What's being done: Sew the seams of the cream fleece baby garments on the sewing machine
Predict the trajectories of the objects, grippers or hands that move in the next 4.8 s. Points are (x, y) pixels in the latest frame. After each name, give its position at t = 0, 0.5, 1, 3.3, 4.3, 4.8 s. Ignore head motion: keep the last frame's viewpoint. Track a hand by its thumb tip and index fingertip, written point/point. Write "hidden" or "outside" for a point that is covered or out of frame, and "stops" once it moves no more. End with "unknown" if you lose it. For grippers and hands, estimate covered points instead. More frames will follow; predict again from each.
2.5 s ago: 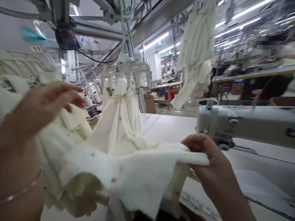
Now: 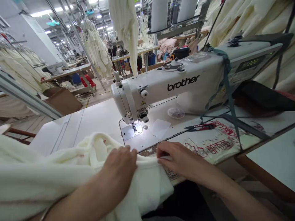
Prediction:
cream fleece baby garment: (92, 172) (97, 163) (99, 162) (95, 162) (96, 156) (98, 149)
left hand: (133, 162)/(133, 160) (149, 160)/(149, 157) (152, 158)/(149, 159) (130, 127)/(131, 129) (130, 128)/(130, 128) (128, 128)/(128, 129)
right hand: (163, 159)/(161, 160) (160, 155)/(160, 155) (162, 156)/(158, 152) (143, 124)/(141, 123) (152, 138)/(150, 145) (148, 144)/(138, 145)

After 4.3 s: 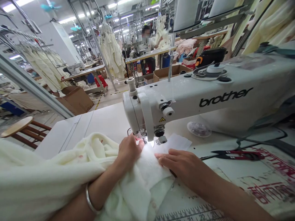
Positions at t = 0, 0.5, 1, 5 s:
cream fleece baby garment: (99, 172) (102, 164) (99, 164) (38, 127)
left hand: (140, 140)/(139, 139) (138, 139)/(137, 141) (134, 136)/(136, 135) outside
right hand: (167, 161)/(164, 169) (161, 167)/(148, 165) (154, 166)/(147, 168) outside

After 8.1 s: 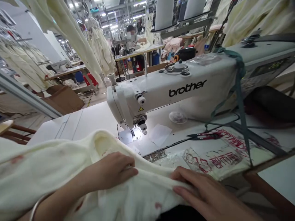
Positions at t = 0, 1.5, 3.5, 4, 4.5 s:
cream fleece baby garment: (92, 175) (88, 176) (84, 162) (81, 166) (79, 166)
left hand: (137, 171)/(128, 178) (148, 163)/(143, 168) (128, 135)/(123, 137) (128, 132)/(128, 135) (128, 132)/(128, 135)
right hand: (181, 188)/(176, 190) (156, 163)/(156, 159) (132, 130)/(136, 133) (134, 130)/(134, 130) unknown

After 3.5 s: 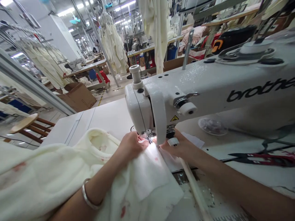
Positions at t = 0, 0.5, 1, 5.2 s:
cream fleece baby garment: (94, 172) (91, 175) (90, 175) outside
left hand: (144, 143)/(139, 145) (145, 139)/(144, 142) (144, 139)/(144, 142) outside
right hand: (150, 137)/(156, 142) (152, 137)/(151, 137) unknown

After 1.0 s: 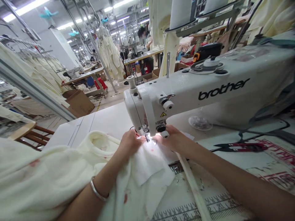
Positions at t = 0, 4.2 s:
cream fleece baby garment: (94, 172) outside
left hand: (143, 138)/(143, 141) (186, 217)/(182, 210)

